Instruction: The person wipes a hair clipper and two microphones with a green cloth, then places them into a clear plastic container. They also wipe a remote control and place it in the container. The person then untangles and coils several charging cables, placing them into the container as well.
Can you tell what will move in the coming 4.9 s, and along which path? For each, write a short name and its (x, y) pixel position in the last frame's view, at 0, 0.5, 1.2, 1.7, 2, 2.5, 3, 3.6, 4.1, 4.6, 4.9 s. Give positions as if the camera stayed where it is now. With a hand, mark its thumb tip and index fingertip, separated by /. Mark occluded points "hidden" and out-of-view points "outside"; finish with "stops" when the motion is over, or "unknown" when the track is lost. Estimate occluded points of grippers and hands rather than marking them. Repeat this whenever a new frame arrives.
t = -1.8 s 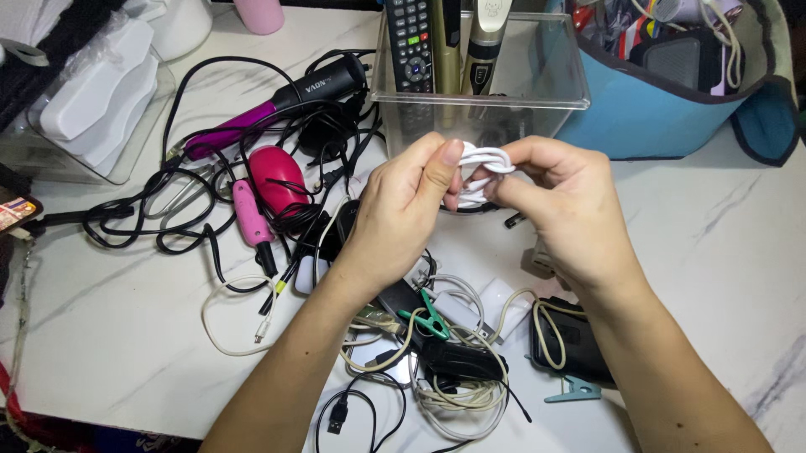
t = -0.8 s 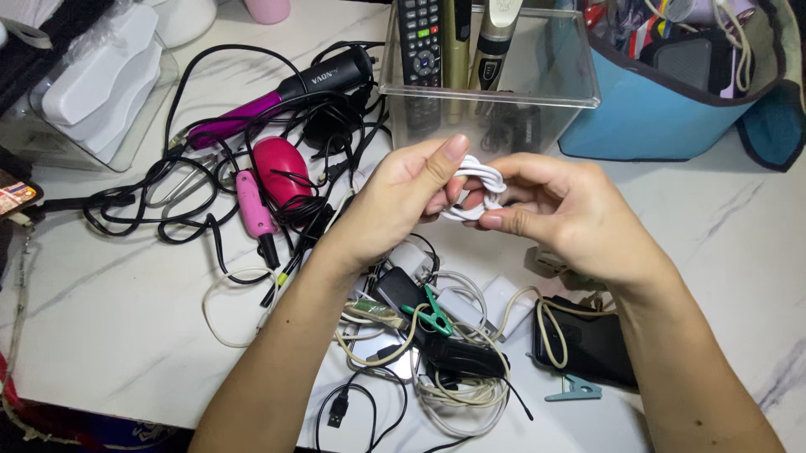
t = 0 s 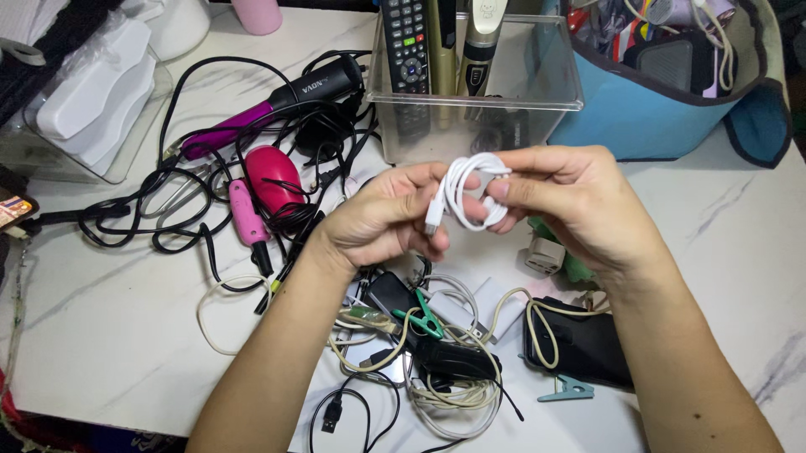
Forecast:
coiled white USB cable: (474, 191) (497, 134) (501, 120) (499, 135) stops
white charger block: (499, 306) (499, 306) (499, 306) (499, 306) (499, 306) (500, 308) (519, 223) (481, 164) (464, 136) (471, 139) (483, 130)
left hand: (427, 183)/(468, 178) (416, 142)/(450, 138) (437, 162)/(447, 142) (444, 193)/(448, 178) (431, 187)/(435, 171) (444, 246)/(453, 235) (495, 243)/(485, 197) (504, 67)/(479, 36) (472, 100)/(458, 82) (470, 126)/(467, 138) (472, 132)/(472, 140)
right hand: (501, 186)/(480, 163) (533, 142)/(538, 110) (513, 102)/(502, 93) (527, 82)/(512, 65) (537, 248)/(530, 229) (518, 342)/(462, 287) (513, 256)/(529, 194) (593, 126)/(637, 3) (726, 77)/(754, 13) (651, 112)/(654, 57) (473, 274)/(490, 263)

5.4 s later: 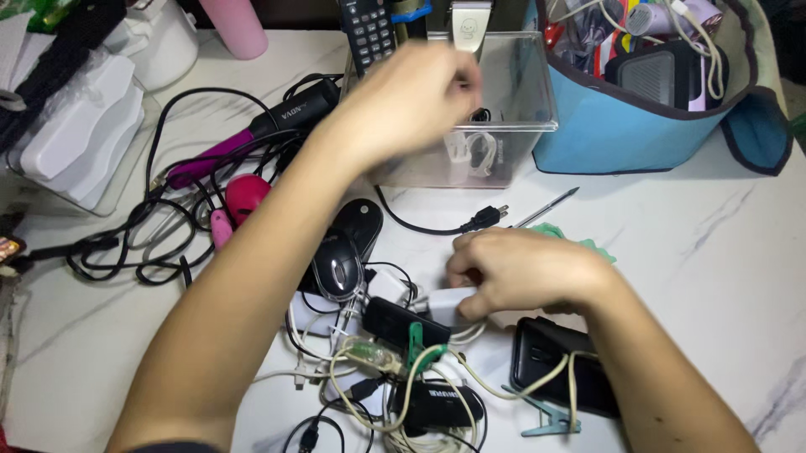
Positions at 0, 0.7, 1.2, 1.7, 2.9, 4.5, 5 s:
white charger with attached cable: (452, 306) (466, 214) (418, 246) (440, 245) stops
small black remote: (403, 323) (403, 323) (403, 323) (444, 293) (389, 133) hidden hidden
left hand: (463, 104)/(462, 97) (412, 228)/(416, 193) (351, 229)/(346, 207) (380, 210)/(376, 177) (367, 137)/(349, 77) unknown
right hand: (464, 324)/(458, 288) (470, 239)/(466, 209) (426, 242)/(430, 210) (458, 318)/(441, 258) (394, 72)/(387, 62) (419, 100)/(401, 99) (414, 108)/(396, 110)

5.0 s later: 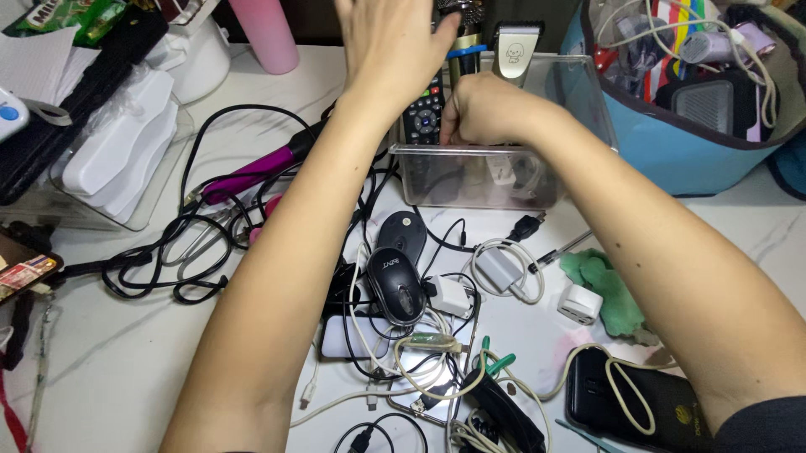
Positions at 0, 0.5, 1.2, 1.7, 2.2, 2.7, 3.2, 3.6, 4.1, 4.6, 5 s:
long black TV remote: hidden (429, 94) (425, 88) (428, 96) (422, 94) (421, 85) (423, 86) (426, 88) (418, 84) (421, 66) (421, 66)
gold microphone with blue ring: (466, 53) (467, 62) (468, 75) (463, 82) (458, 74) (460, 76) (508, 123) stops
long off-white charging cable: (667, 28) (667, 28) (667, 28) (667, 28) (667, 28) (667, 28) (667, 28) (667, 28) (667, 28) (728, 27) (584, 63)

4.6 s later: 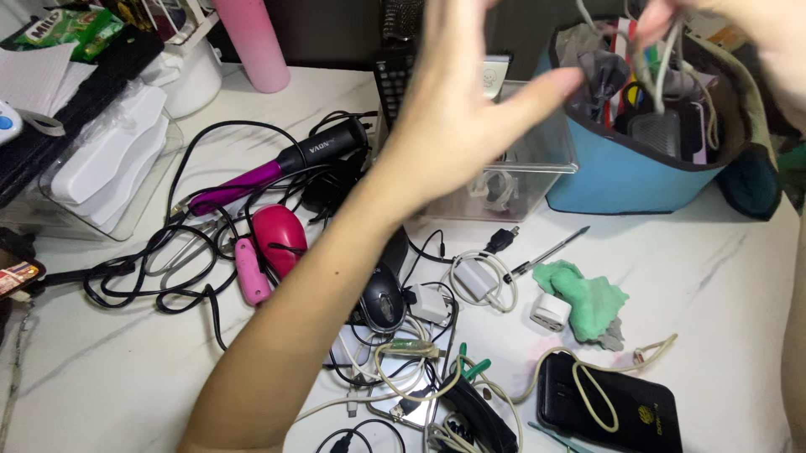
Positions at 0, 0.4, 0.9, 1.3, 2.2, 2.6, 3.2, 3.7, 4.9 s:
long off-white charging cable: (664, 57) (549, 84) (490, 47) (450, 110) (546, 144) (495, 157) (549, 247) (479, 153) (426, 114)
left hand: (547, 78)/outside (488, 79)/(516, 95) (353, 19)/(430, 15) (396, 93)/(476, 59) (484, 172)/(502, 214) (405, 122)/(454, 157) (523, 233)/(517, 241) (305, 131)/(331, 208) (352, 99)/(383, 139)
right hand: outside/(631, 24) (698, 30)/(698, 3) (720, 97)/(714, 86) (604, 153)/(597, 92) (590, 220)/(623, 125) (528, 227)/(517, 223) (600, 263)/(585, 252) (703, 238)/(682, 215) (560, 270)/(542, 255)

